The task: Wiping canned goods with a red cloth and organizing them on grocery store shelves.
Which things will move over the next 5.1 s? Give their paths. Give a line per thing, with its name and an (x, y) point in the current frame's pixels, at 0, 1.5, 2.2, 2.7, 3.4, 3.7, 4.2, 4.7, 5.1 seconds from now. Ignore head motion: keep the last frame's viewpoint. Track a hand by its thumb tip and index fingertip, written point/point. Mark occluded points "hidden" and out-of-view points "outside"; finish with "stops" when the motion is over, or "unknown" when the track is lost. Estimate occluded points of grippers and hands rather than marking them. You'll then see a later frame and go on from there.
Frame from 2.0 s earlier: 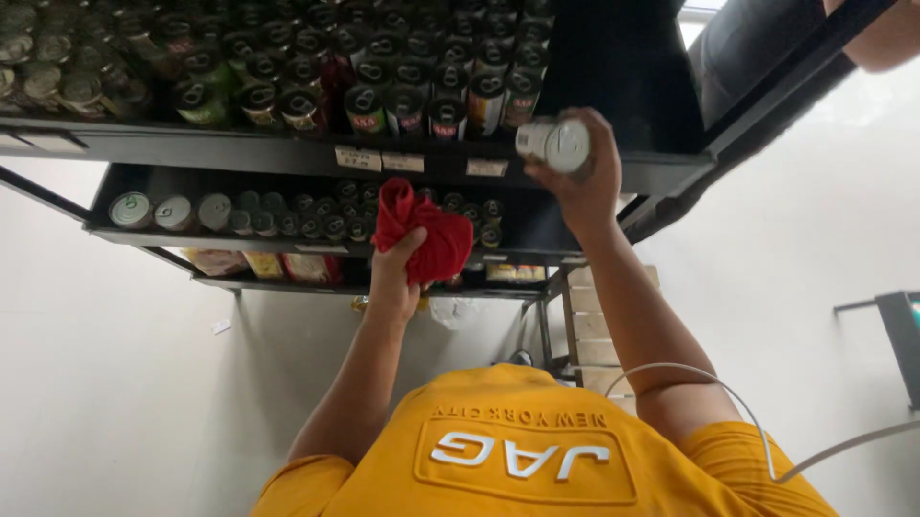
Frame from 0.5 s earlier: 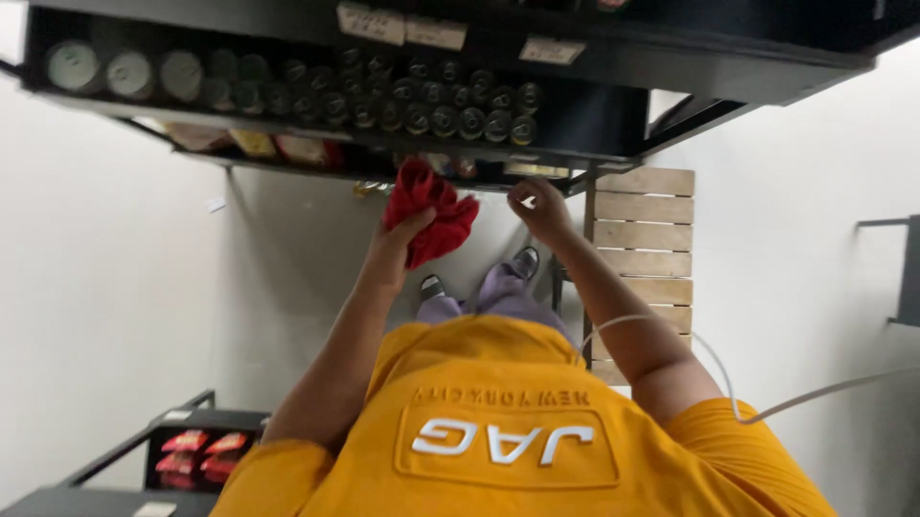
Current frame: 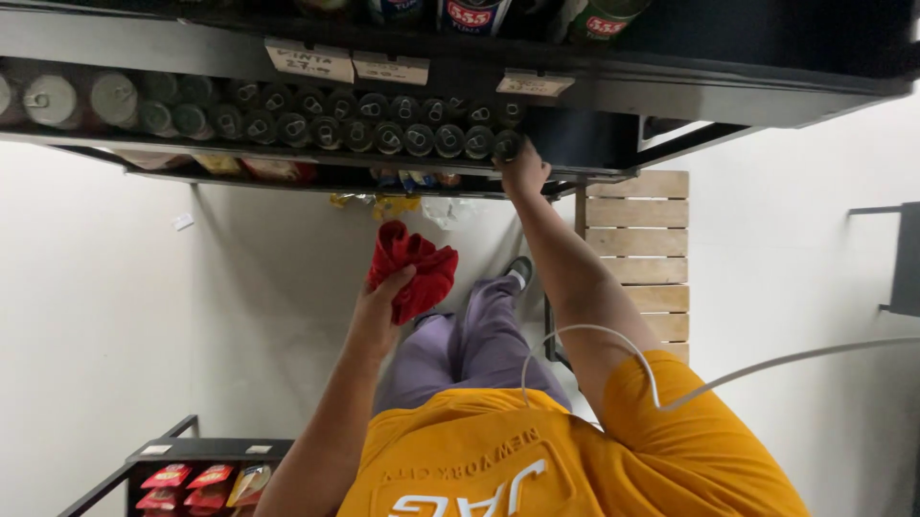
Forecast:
red cloth: (413, 271) (579, 309) (652, 401) (589, 408) (661, 325) (619, 275) (539, 263) (486, 262) (493, 282)
green and yellow can: (507, 145) (594, 292) (595, 307) (636, 293) (767, 228) (834, 80) outside stops
green and yellow can: (510, 111) (510, 111) (510, 111) (510, 111) (510, 111) (510, 111) (510, 111) (510, 111) (564, 115)
left hand: (413, 266)/(404, 257) (599, 287)/(595, 257) (669, 426)/(627, 385) (566, 381)/(607, 377) (652, 349)/(646, 285) (617, 287)/(599, 249) (544, 281)/(517, 247) (505, 271)/(481, 261) (456, 248)/(482, 265)
right hand: (493, 160)/(516, 143) (674, 320)/(587, 356) (676, 302)/(591, 293) (601, 429)/(662, 341) (827, 332)/(894, 277) (868, 157)/outside (766, 86)/(897, 30) (568, 185)/(567, 166) (568, 131)/(576, 111)

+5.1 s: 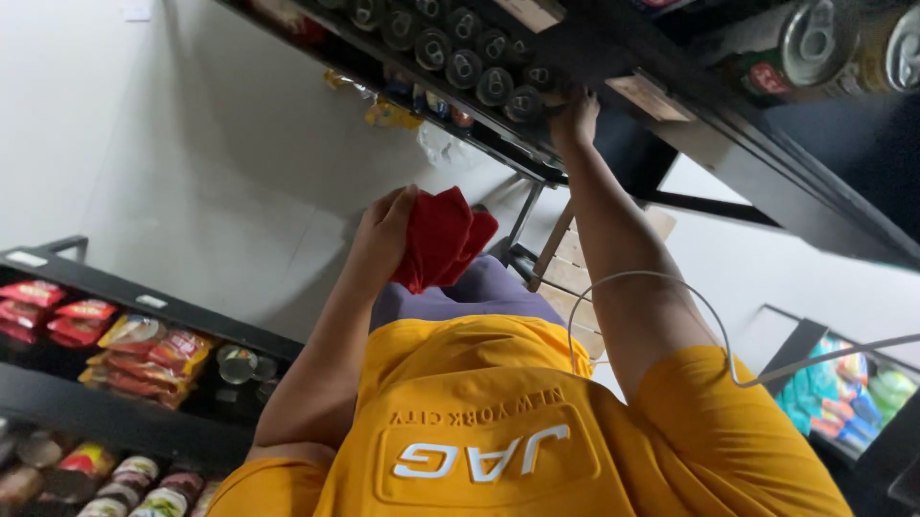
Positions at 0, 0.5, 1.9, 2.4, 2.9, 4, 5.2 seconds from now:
red cloth: (443, 237) (448, 266) (518, 329) (499, 330) (500, 362) (449, 322) (493, 265)
green and yellow can: (561, 92) (553, 129) (521, 246) (521, 246) (538, 285) hidden (548, 259)
left hand: (414, 189)/(437, 216) (467, 231)/(415, 151) (533, 291)/(534, 220) (533, 299)/(533, 215) (559, 352)/(544, 240) (469, 353)/(461, 298) (470, 296)/(460, 203)
right hand: (560, 109)/(574, 91) (546, 142)/(578, 116) unknown

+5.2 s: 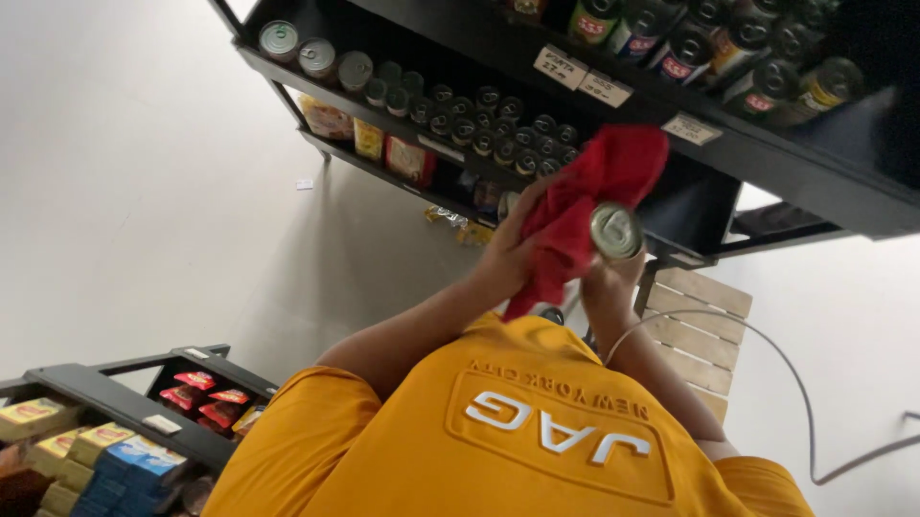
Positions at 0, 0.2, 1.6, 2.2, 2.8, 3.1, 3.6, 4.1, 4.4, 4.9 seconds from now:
red cloth: (586, 208) (625, 234) (673, 254) (580, 221) (494, 229) (456, 236) (487, 171) (516, 228) (545, 199) (754, 318)
green and yellow can: (615, 231) (667, 230) (837, 102) (816, 93) hidden hidden hidden hidden (899, 79) (899, 79)
green and yellow can: (611, 199) (611, 199) (611, 199) (611, 199) (557, 172) (561, 157) (559, 169) (546, 208) (633, 230) (681, 354)
left hand: (572, 227)/(565, 173) (618, 287)/(611, 209) (650, 215)/(659, 195) (567, 200)/(575, 186) (518, 195)/(486, 195) (467, 205)/(453, 206) (465, 149)/(485, 156) (537, 188)/(550, 189) (550, 195)/(546, 177) (744, 337)/(780, 308)
right hand: (568, 273)/(606, 230) (596, 278)/(641, 226) (804, 141)/(857, 81) (820, 103)/(867, 68) (543, 179)/(565, 163) (540, 180)/(570, 162) (533, 184)/(575, 150) (523, 236)/(555, 182) (584, 255)/(640, 201) (635, 318)/(670, 258)

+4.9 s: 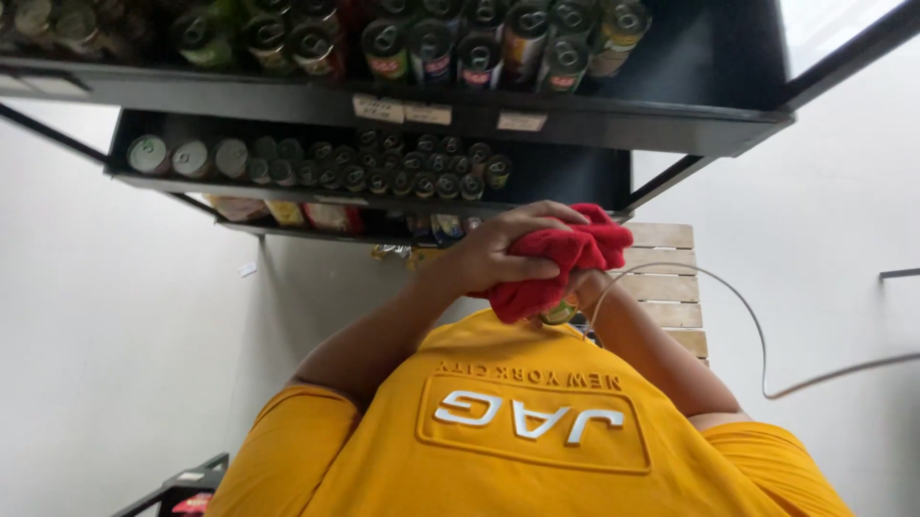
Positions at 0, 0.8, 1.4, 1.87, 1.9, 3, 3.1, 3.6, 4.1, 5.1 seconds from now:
red cloth: (561, 258) (607, 168) (537, 154) (518, 170) (518, 170) (451, 263) (437, 257) (434, 274) (402, 199) (494, 222)
green and yellow can: (561, 304) (696, 121) (639, 32) (626, 24) (622, 21) outside stops
green and yellow can: (497, 171) hidden hidden hidden hidden (504, 152) (501, 157) (515, 147) (513, 185) (505, 267)
left hand: (556, 278)/(579, 241) (602, 123)/(606, 124) (517, 117)/(515, 132) (495, 137)/(498, 146) (493, 141)/(500, 145) (450, 266)/(426, 252) (435, 271)/(415, 249) (436, 270)/(409, 270) (403, 195)/(355, 181) (522, 227)/(511, 193)
right hand: (512, 290)/(519, 228) (656, 173)/(682, 104) (620, 73)/outside (609, 50)/outside (609, 47)/outside (505, 163)/(505, 126) (505, 168)/(499, 131) (508, 157)/(517, 127) (529, 156)/(504, 157) (500, 278)/(513, 247)

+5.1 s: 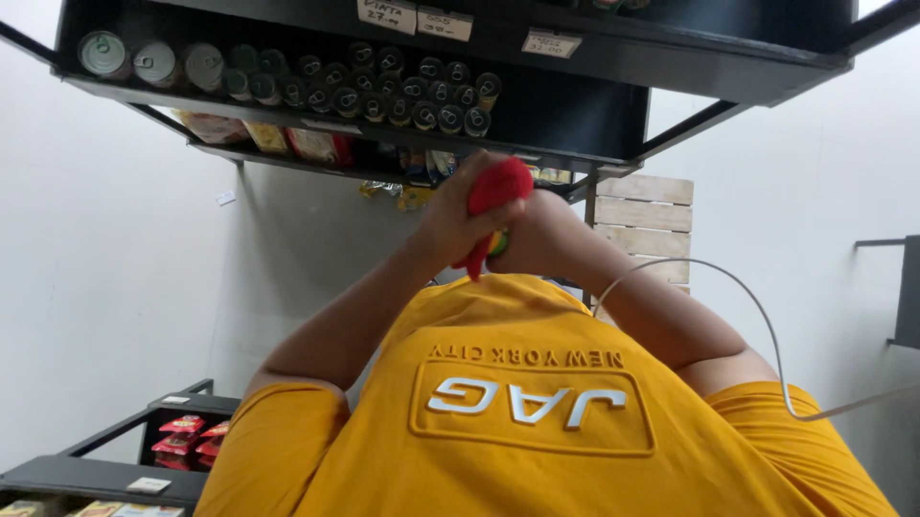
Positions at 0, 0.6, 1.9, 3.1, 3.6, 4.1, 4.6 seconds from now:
red cloth: (494, 201) (559, 250) (557, 146) (525, 159) (440, 176) (428, 178) (389, 111)
green and yellow can: (499, 241) (555, 195) outside hidden hidden hidden hidden
green and yellow can: (487, 89) (487, 89) (487, 89) (487, 89) (487, 89) (511, 62) (515, 63)
left hand: (525, 213)/(520, 170) (523, 151)/(555, 161) (557, 117)/(542, 113) (519, 138)/(517, 136) (430, 157)/(426, 159) (415, 163)/(420, 160) (373, 88)/(368, 100)
right hand: (491, 259)/(511, 225) (524, 223)/(542, 161) (700, 10)/outside outside (525, 96)/(510, 80) (511, 48)/(517, 33) (514, 59)/(531, 24)

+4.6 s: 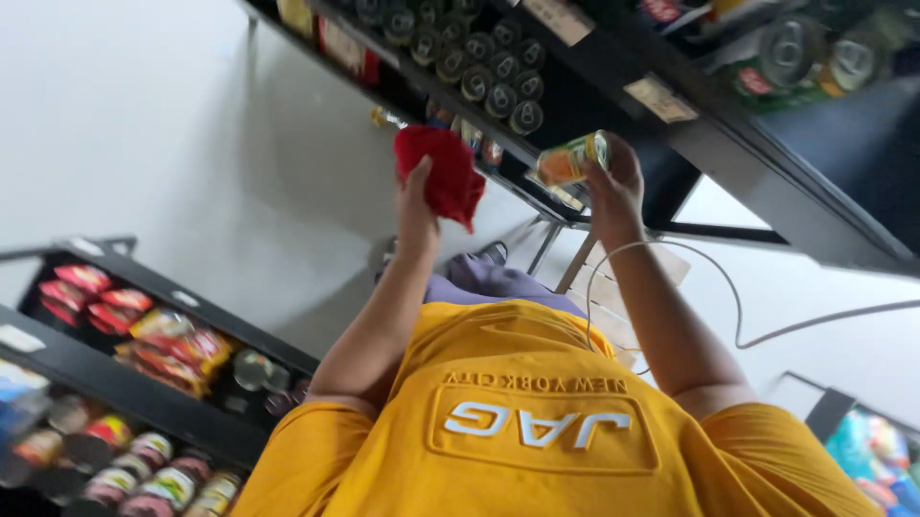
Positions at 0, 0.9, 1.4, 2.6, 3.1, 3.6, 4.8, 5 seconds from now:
red cloth: (441, 172) (562, 208) (735, 263) (665, 211) (641, 202) (523, 169) (497, 166) (657, 166)
green and yellow can: (574, 159) (597, 267) (624, 275) (812, 128) (814, 121) (868, 91) stops
green and yellow can: (526, 118) (526, 118) (526, 118) (526, 118) (526, 118) (526, 118) (575, 142) (648, 177)
left hand: (436, 151)/(422, 148) (574, 227)/(567, 196) (753, 284)/(741, 246) (705, 192)/(654, 183) (655, 182)/(642, 168) (545, 142)/(518, 141) (510, 130)/(489, 138) (663, 157)/(639, 125)
right hand: (577, 165)/(605, 140) (639, 287)/(629, 251) (627, 319)/(668, 284) (899, 149)/outside (902, 149)/outside (732, 180)/(740, 169) (598, 139)/(626, 115) (660, 174)/(668, 155)

